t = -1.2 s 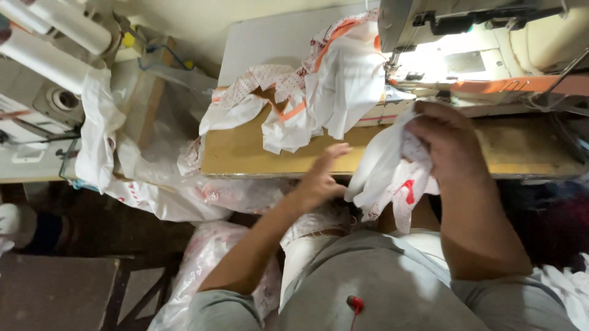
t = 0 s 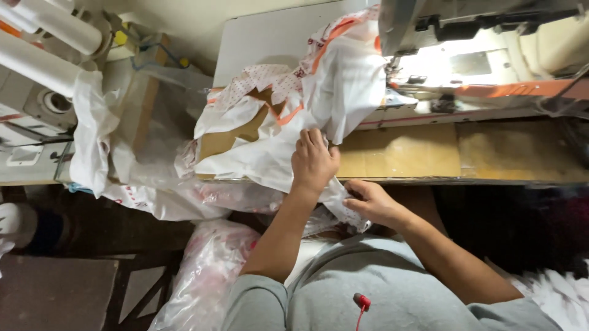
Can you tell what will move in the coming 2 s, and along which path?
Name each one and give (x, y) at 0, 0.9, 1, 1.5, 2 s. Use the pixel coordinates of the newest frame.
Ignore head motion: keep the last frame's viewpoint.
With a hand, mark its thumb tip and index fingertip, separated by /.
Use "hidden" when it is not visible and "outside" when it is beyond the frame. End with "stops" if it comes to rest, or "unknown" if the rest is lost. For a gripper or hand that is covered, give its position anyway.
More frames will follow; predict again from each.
white garment piece with red print: (290, 165) (348, 134) (350, 130) (366, 112) (374, 96)
left hand: (332, 149)/(317, 138) (386, 118)/(390, 95) (391, 112)/(391, 89) (338, 127)/(331, 120) (368, 79)/(367, 58)
right hand: (344, 202)/(344, 193) (413, 161)/(408, 166) (418, 157)/(412, 162) (403, 154)/(401, 162) (396, 119)/(394, 128)

